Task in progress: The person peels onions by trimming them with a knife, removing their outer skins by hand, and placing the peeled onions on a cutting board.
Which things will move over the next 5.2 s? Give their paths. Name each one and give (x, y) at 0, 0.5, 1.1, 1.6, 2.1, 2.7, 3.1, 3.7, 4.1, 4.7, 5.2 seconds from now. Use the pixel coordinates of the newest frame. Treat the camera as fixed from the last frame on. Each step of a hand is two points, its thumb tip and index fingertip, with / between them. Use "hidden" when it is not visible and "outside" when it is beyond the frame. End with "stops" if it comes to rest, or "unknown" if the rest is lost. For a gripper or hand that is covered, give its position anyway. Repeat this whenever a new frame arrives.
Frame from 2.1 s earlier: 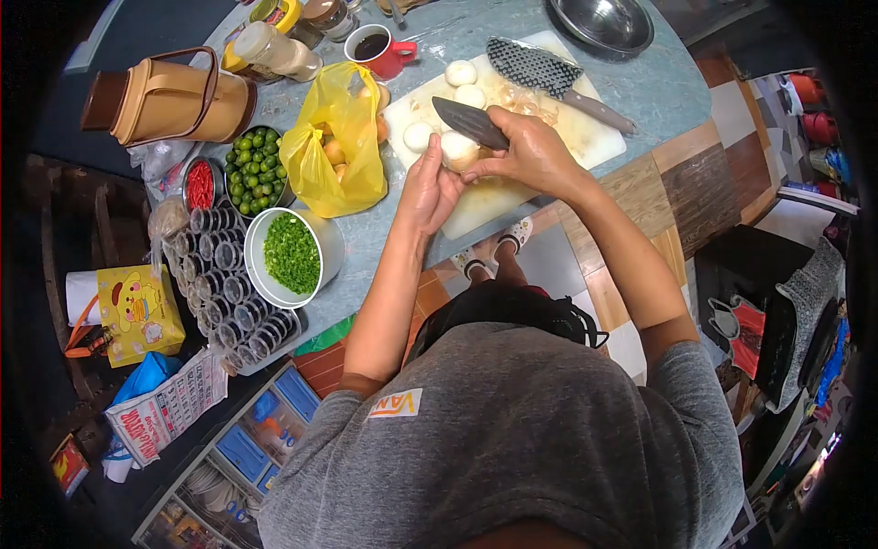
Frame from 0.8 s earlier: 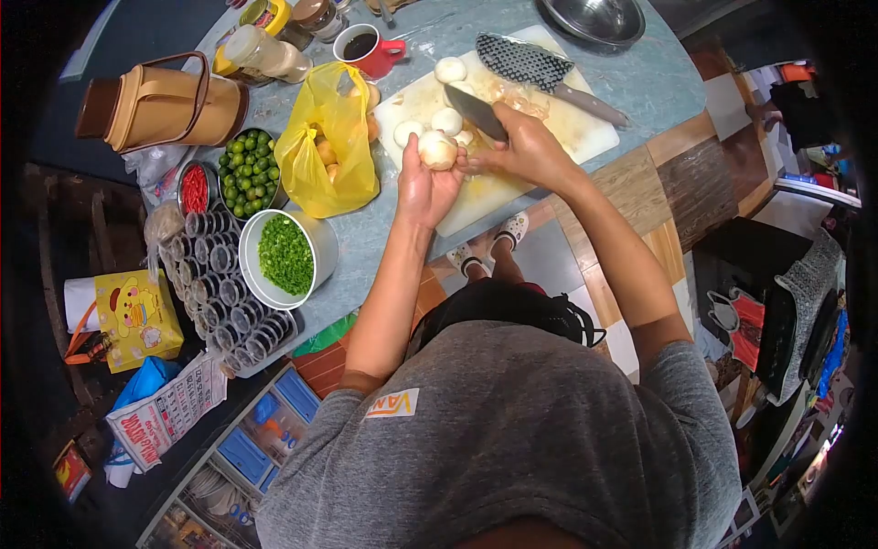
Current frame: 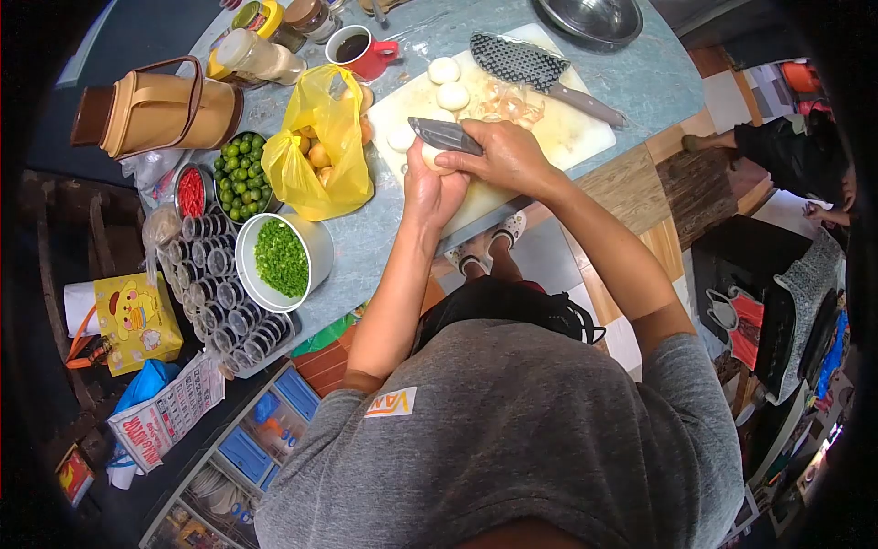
small dark-bladed knife: (449, 136) (458, 127) (470, 114) (455, 133) (455, 166) (453, 126) (451, 129) (441, 163) (477, 113) (448, 125) (456, 132)
white onion: (436, 155) (443, 154) (437, 145) (440, 152) (432, 137) (440, 146) (440, 148) (436, 141) (438, 148) (439, 150) (444, 157)
left hand: (418, 133)/(448, 119) (414, 131)/(443, 126) (407, 130)/(438, 122) (414, 126)/(448, 119) (399, 126)/(435, 121) (413, 125)/(450, 117) (419, 123)/(449, 115) (412, 118)/(446, 120) (410, 128)/(450, 131) (416, 123)/(456, 123) (422, 127)/(456, 129)
right hand: (442, 163)/(469, 149) (451, 147)/(482, 139) (460, 145)/(484, 126) (447, 163)/(479, 146) (451, 185)/(474, 169) (450, 161)/(480, 136) (447, 157)/(476, 141) (444, 181)/(469, 162) (482, 141)/(501, 122) (445, 163)/(473, 133) (449, 166)/(480, 143)

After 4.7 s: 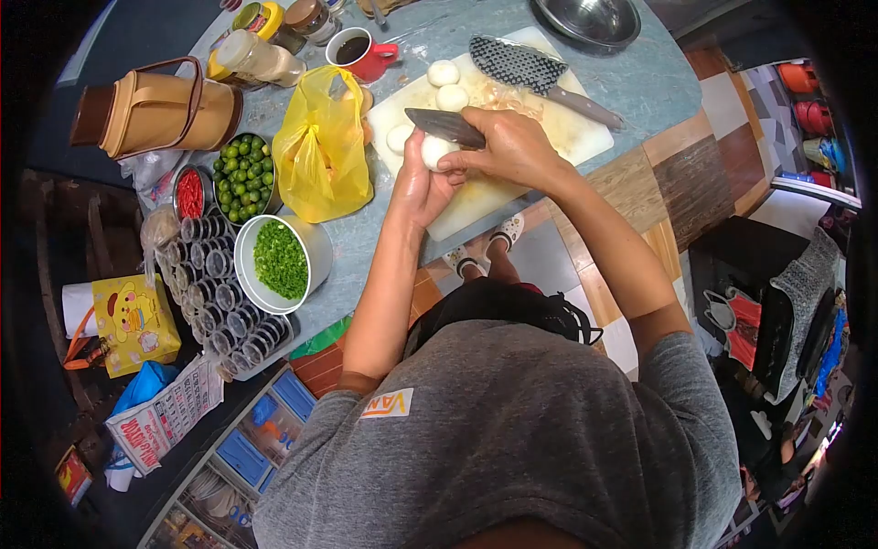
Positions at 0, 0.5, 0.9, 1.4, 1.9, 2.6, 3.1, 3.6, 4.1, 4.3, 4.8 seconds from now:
small dark-bladed knife: (449, 128) (456, 135) (453, 173) (476, 131) (510, 112) (465, 185) (458, 187) (453, 209) (454, 204) (452, 202) (434, 186)
white onion: (439, 152) (444, 159) (434, 140) (422, 102) (407, 104) stops
pale yellow onion: (365, 100) (365, 100) (365, 100) (365, 100) (365, 100) (365, 89) (431, 195) (431, 197) (434, 199) stops
left hand: (416, 125)/(456, 125) (422, 129)/(456, 132) (408, 115)/(445, 119) (417, 94)/(407, 84) (328, 103)/(326, 86) (371, 95)/(350, 77) (442, 209)/(420, 188) (452, 203)/(424, 188) stops
right hand: (445, 165)/(473, 136) (449, 168)/(479, 145) (450, 193)/(479, 173) (493, 156)/(500, 142) (515, 131)/(525, 122) (489, 203)/(480, 182) (485, 219)/(489, 203) (484, 238)/(487, 226) (488, 236)/(488, 224) (485, 241)/(486, 223) (470, 215)/(471, 210)

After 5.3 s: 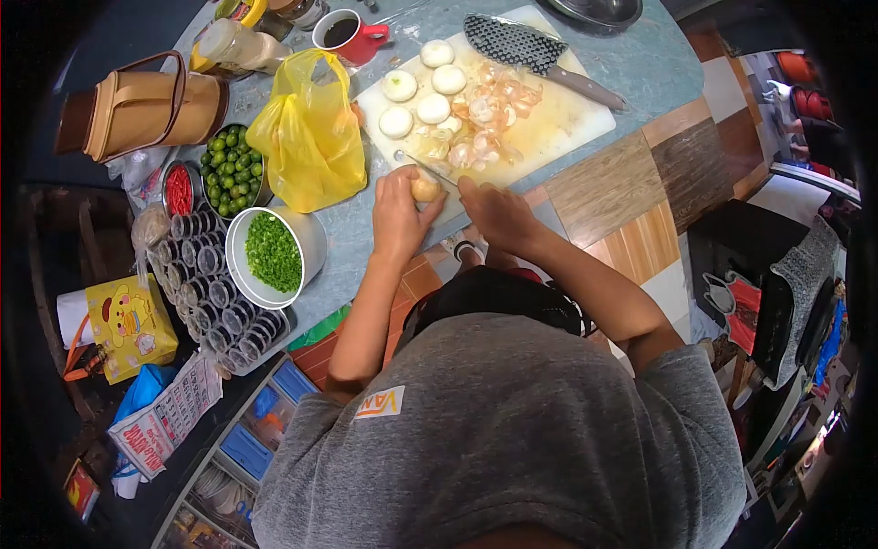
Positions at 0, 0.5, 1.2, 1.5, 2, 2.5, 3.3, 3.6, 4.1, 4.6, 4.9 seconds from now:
small dark-bladed knife: (436, 173) (449, 168) (454, 198) (452, 194) (435, 179) (441, 173) (453, 136) (482, 98) (466, 78) (429, 68) (418, 77)
pale yellow onion: (425, 185) (434, 187) (433, 194) (432, 192) (436, 190) (439, 190) (421, 150) (439, 117) (439, 109) (417, 102) (405, 106)
left hand: (438, 200)/(414, 171) (448, 196)/(431, 168) (448, 200)/(424, 185) (450, 194)/(425, 179) (451, 191)/(427, 178) (453, 191)/(428, 177) (431, 162)/(407, 131) (433, 126)/(431, 99) (428, 115)/(432, 89) (404, 110)/(411, 80) (397, 113)/(397, 82)
right hand: (471, 203)/(473, 197) (470, 198)/(479, 190) (497, 240)/(492, 215) (494, 234)/(487, 212) (476, 208)/(474, 197) (479, 213)/(476, 194) (471, 159)/(483, 164) (500, 121)/(499, 114) (466, 110)/(488, 92) (422, 104)/(460, 82) (408, 101)/(444, 93)

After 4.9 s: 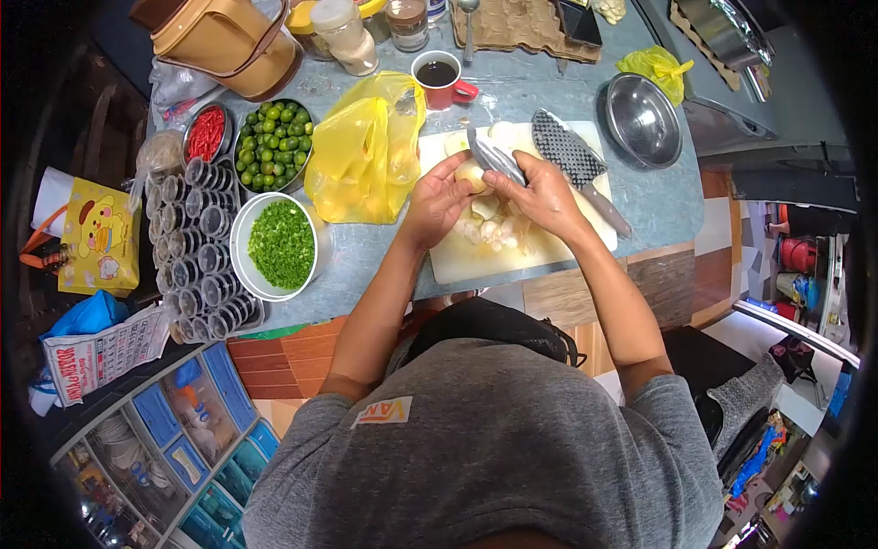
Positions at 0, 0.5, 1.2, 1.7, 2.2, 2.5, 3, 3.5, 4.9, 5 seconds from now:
small dark-bladed knife: (498, 159) (504, 152) (521, 159) (562, 165) (505, 163) (491, 175) (509, 160) (517, 156) (545, 160) (551, 158)
pale yellow onion: (472, 176) (473, 170) (481, 176) (461, 169) (481, 177) (475, 182) (483, 172) (483, 174) (465, 215) (465, 215)
left hand: (469, 182)/(474, 151) (471, 175)/(468, 149) (481, 182)/(479, 155) (455, 178)/(457, 154) (489, 196)/(481, 157) (488, 191)/(478, 153) (492, 188)/(483, 151) (487, 176)/(483, 150) (460, 231)/(464, 204) (449, 210)/(452, 189)
right hand: (485, 178)/(508, 180) (489, 170)/(514, 178) (510, 173)/(517, 189) (550, 176)/(549, 199) (495, 200)/(527, 182) (484, 203)/(514, 190) (493, 185)/(525, 183) (505, 173)/(528, 180) (537, 183)/(561, 177) (545, 178)/(567, 177)

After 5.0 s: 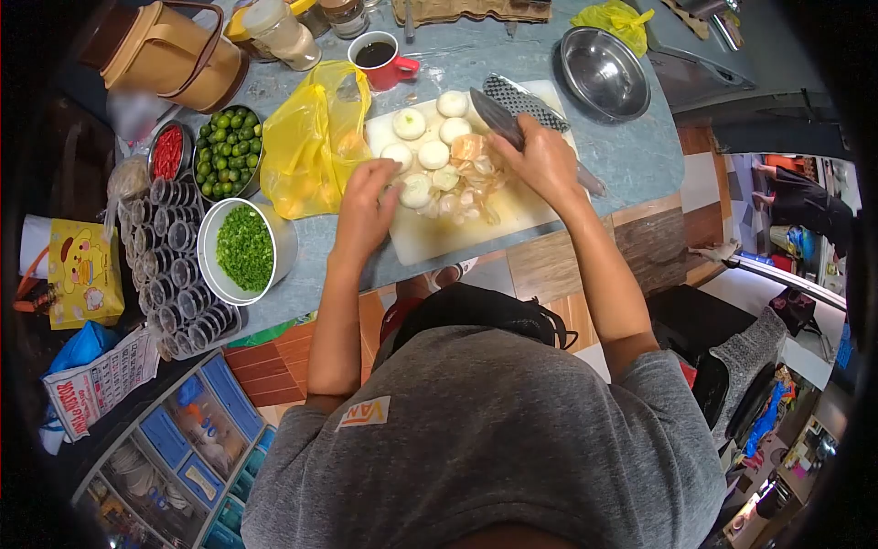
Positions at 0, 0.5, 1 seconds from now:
small dark-bladed knife: (499, 119) (517, 127) (427, 226)
yellow plastic bag of onions: (316, 145) (293, 156) (284, 148)
left hand: (398, 188)/(397, 166) (303, 150)/(300, 132) (368, 149)/(366, 129)
right hand: (495, 140)/(521, 137) (514, 147)/(535, 145) (452, 241)/(451, 229)

